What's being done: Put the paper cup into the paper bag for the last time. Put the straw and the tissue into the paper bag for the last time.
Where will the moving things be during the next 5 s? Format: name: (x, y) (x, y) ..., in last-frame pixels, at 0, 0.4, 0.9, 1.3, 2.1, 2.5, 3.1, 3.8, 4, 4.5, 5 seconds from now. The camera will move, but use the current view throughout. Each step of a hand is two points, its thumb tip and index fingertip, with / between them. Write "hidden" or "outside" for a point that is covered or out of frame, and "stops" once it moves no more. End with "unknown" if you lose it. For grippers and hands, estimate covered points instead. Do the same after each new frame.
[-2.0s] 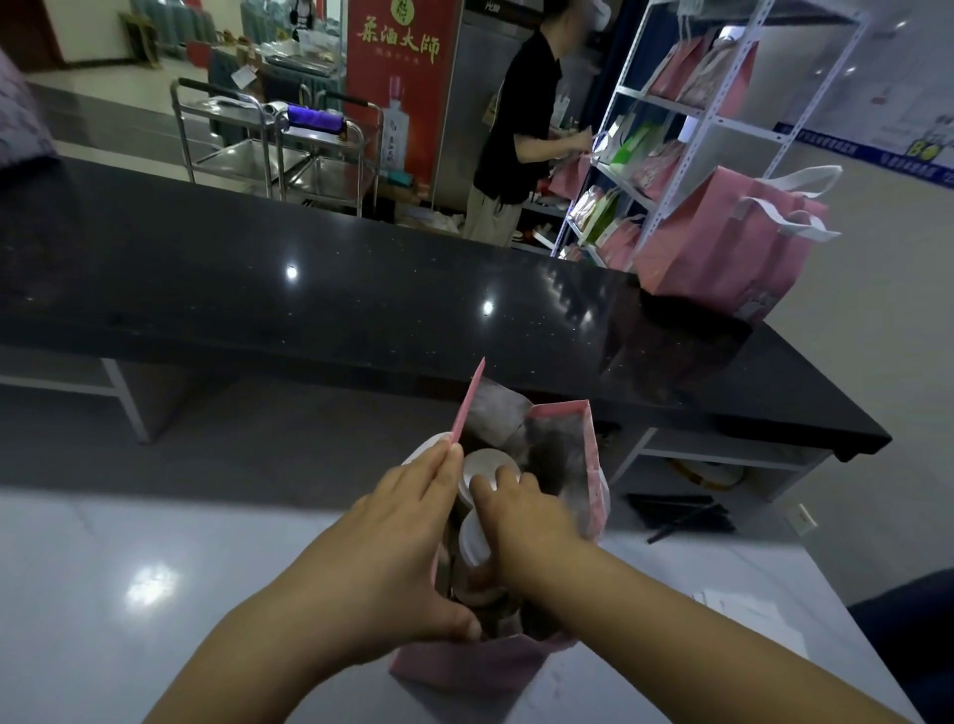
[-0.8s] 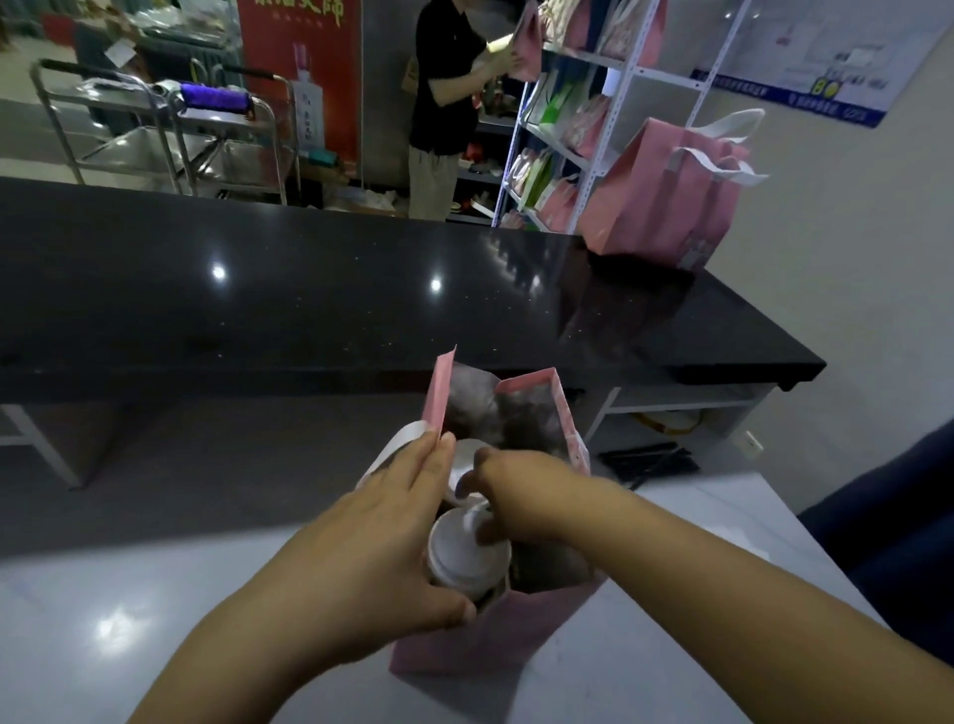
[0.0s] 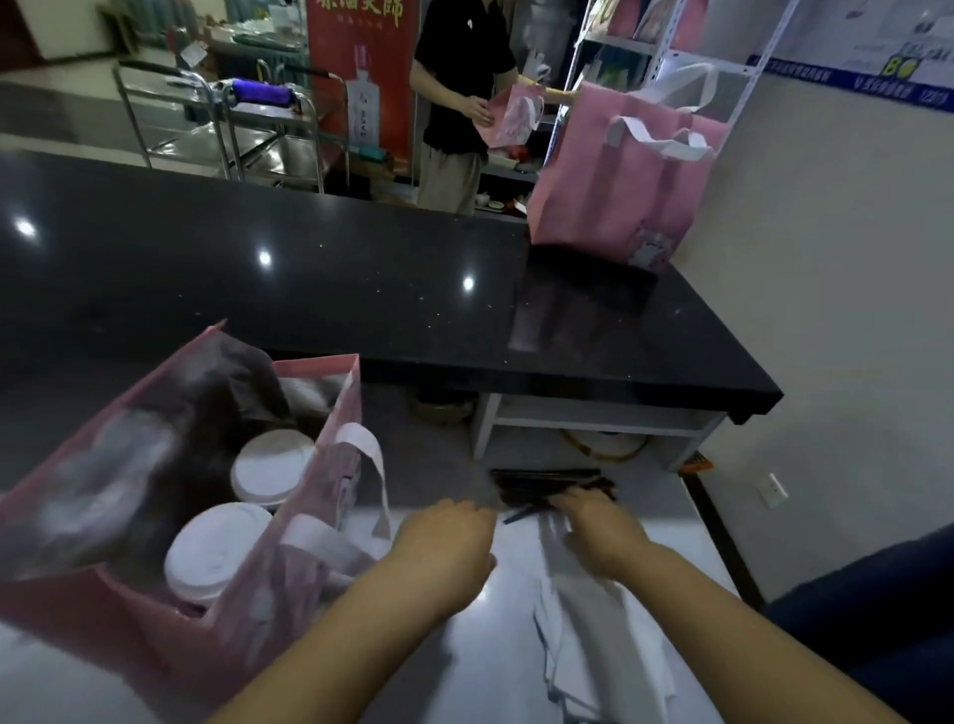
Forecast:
pink patterned bag with white handles: (186, 537) (186, 537) (186, 537) (186, 537) (289, 556) (331, 548) (340, 550) (231, 512) stops
bunch of wrapped black straws: (537, 505) (539, 520) (541, 519) (530, 481) (237, 426) (270, 486) (227, 490) (233, 501) stops
few wrapped black straws: hidden (531, 550) (536, 547) (566, 529) stops
left hand: (481, 542)/(475, 524) (512, 549)/(508, 517) (515, 514)/(517, 523) (507, 467)/(520, 461) (105, 355)/(86, 318) (77, 445)/(126, 398) (95, 444)/(127, 382) (528, 582)/(549, 541) (530, 629)/(547, 593) (566, 664)/(555, 659) (589, 663)/(590, 596)
right hand: (569, 527)/(548, 492) (567, 533)/(558, 523) (561, 517)/(563, 516) (543, 492)/(535, 477) (225, 447)/(198, 380) (202, 455)/(211, 454) (207, 425)/(207, 421) (598, 593)/(582, 578) (595, 677)/(593, 652) (619, 677)/(620, 663) (631, 659)/(619, 656)

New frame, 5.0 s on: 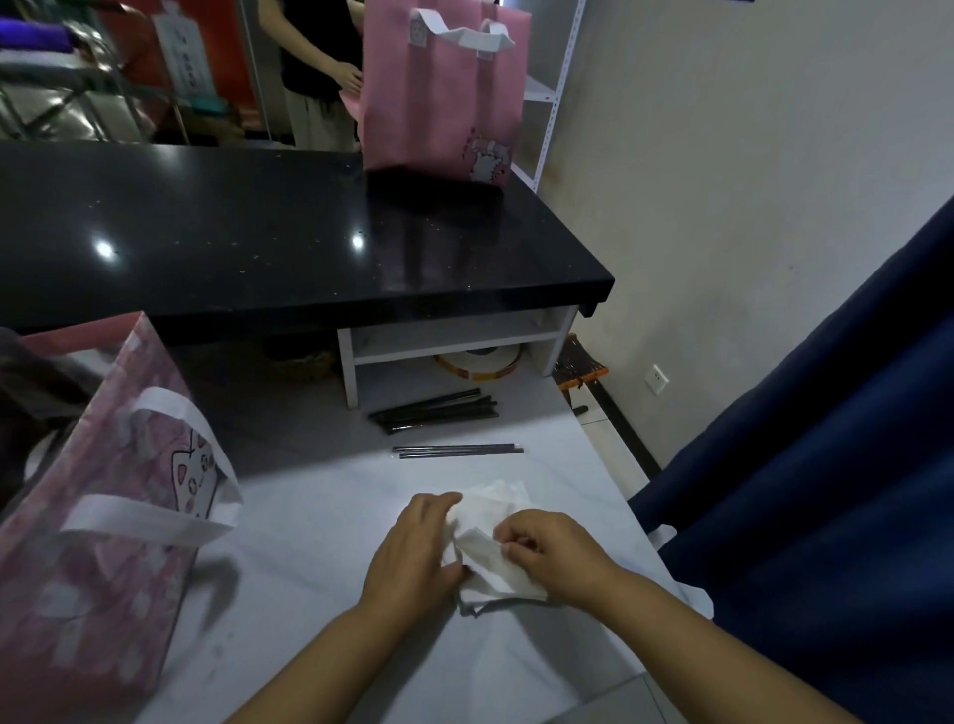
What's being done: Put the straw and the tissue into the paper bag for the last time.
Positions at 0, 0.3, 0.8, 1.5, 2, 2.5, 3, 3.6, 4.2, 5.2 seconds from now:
pink patterned bag with white handles: (97, 522) (97, 522) (97, 522) (175, 504) (198, 520) (187, 524) (179, 518) (166, 534) (166, 525) (155, 514)
white tissue: (489, 537) (497, 555) (414, 457) outside outside outside outside outside outside hidden
left hand: (466, 557)/(462, 499) (480, 547)/(486, 528) (397, 440)/(399, 441) outside outside outside outside outside outside outside
right hand: (503, 542)/(495, 543) (508, 534)/(497, 540) (428, 460)/(428, 441) outside outside outside outside outside outside outside

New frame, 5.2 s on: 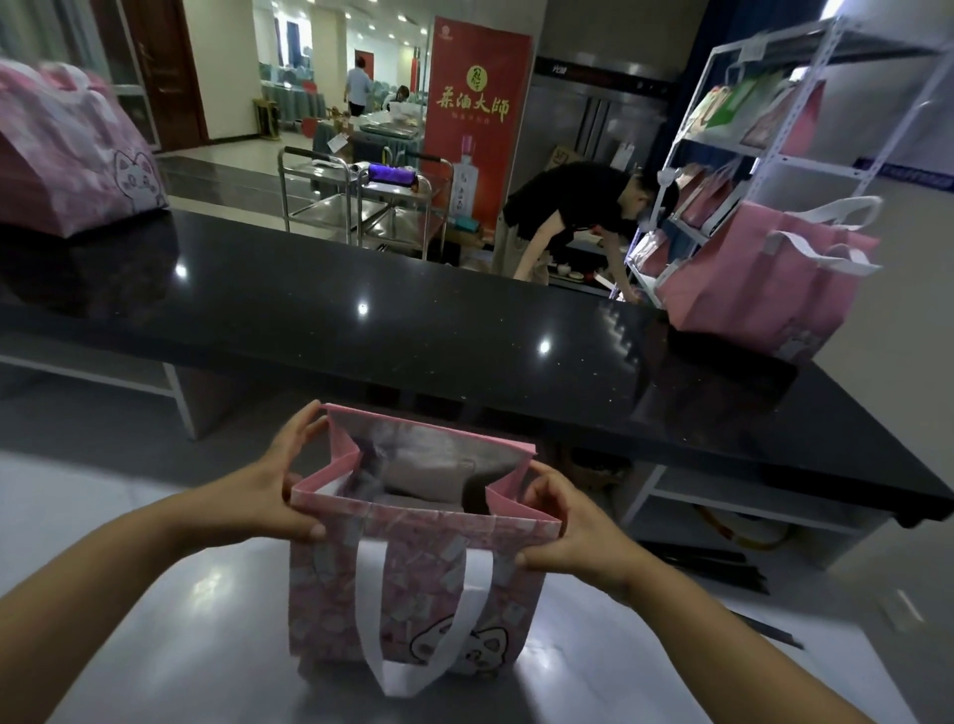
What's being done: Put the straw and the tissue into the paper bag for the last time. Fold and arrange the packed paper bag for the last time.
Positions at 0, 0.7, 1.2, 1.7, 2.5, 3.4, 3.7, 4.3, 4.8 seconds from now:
pink patterned bag with white handles: (420, 552) (416, 552) (410, 546) (409, 544) (410, 563) (252, 567) (243, 562) (268, 582) (233, 563)
left hand: (328, 541)/(329, 400) (340, 471)/(356, 453) (359, 468)/(357, 452) (367, 468)/(357, 468) (432, 482)/(405, 472) (225, 473)/(187, 519) (129, 542)/(144, 578) (213, 654)/(204, 616) (193, 658)/(175, 596)
right hand: (510, 557)/(511, 495) (507, 507)/(510, 459) (506, 497)/(503, 464) (495, 487)/(506, 479) (450, 470)/(501, 492) (365, 472)/(386, 410) (312, 518)/(308, 504) (317, 624)/(323, 556) (289, 591)/(287, 537)

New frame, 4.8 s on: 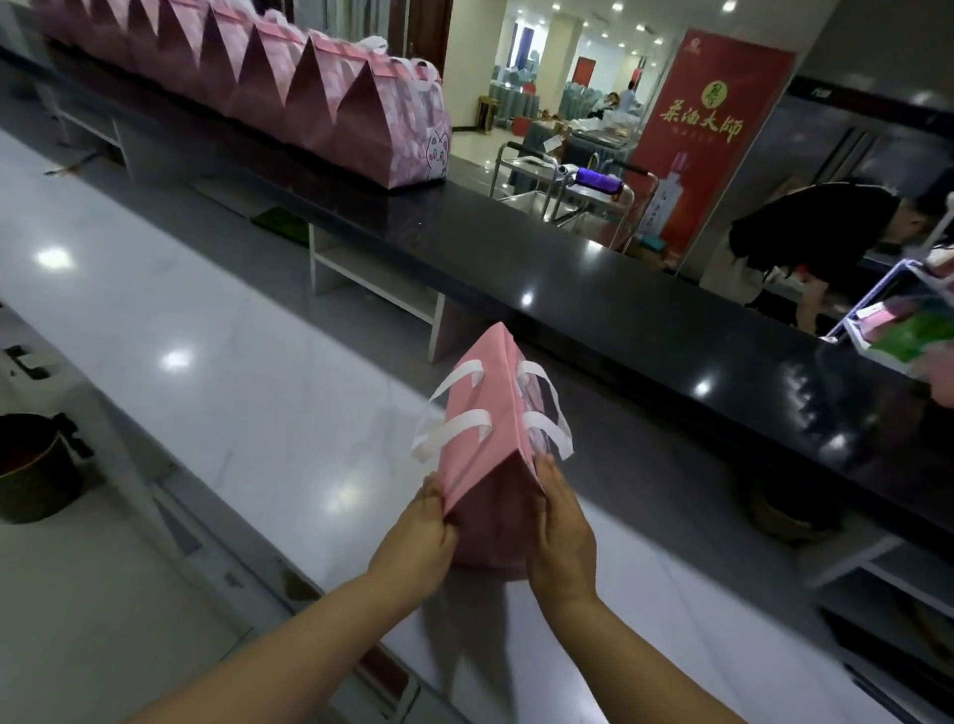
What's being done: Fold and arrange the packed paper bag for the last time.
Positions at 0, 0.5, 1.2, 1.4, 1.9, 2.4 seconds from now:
pink patterned bag with white handles: (492, 455) (286, 347) (337, 140) (365, 146) (417, 138) (427, 133)
left hand: (451, 510)/(442, 464) (273, 426)/(249, 330) (303, 183)/(311, 163) (335, 190)/(339, 164) (372, 190)/(373, 157) (383, 174)/(386, 135)
right hand: (531, 492)/(539, 451) (331, 338)/(336, 308) (364, 115)/(386, 109) (394, 125)/(405, 110) (415, 169)/(446, 154) (428, 172)/(451, 157)

